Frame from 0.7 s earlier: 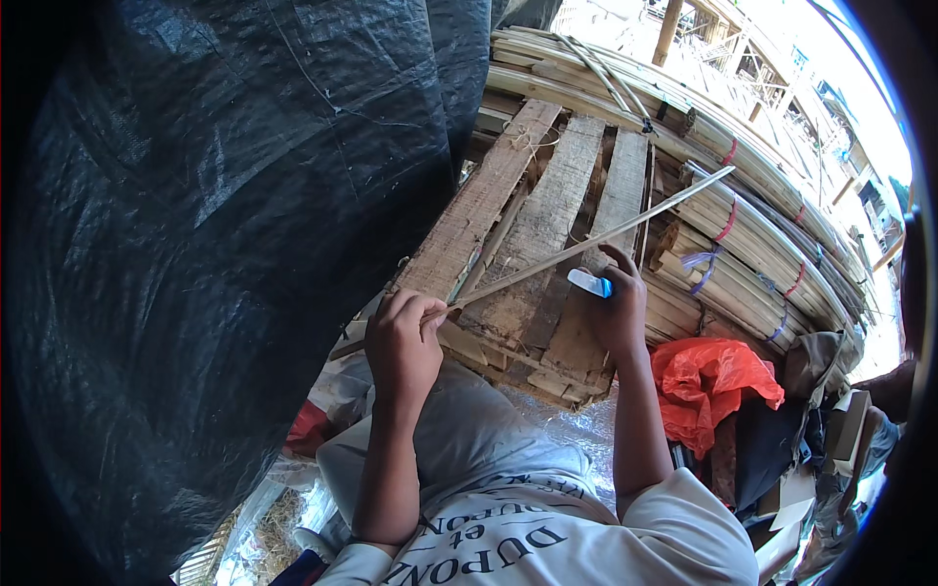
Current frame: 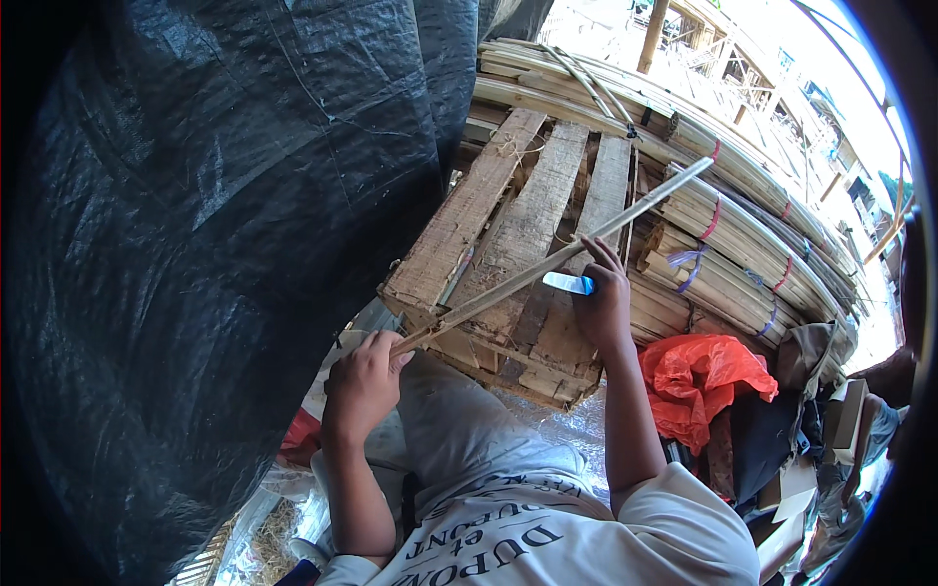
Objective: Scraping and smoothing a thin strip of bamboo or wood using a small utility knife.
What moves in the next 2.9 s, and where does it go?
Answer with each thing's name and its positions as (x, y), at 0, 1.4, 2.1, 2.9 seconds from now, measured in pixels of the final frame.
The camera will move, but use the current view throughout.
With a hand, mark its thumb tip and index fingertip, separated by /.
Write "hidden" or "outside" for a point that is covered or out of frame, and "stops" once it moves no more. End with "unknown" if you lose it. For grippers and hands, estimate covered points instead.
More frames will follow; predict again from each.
long thin bamboo strip: (563, 255) (425, 270) (469, 239) (459, 230)
small knife with blue handle: (577, 284) (461, 292) (442, 218) (457, 194)
left hand: (405, 353)/(395, 343) (356, 387)/(347, 366) (403, 359)/(401, 356) (385, 350)/(381, 337)
right hand: (566, 274)/(578, 283) (446, 268)/(437, 264) (458, 213)/(462, 197) (471, 205)/(473, 201)

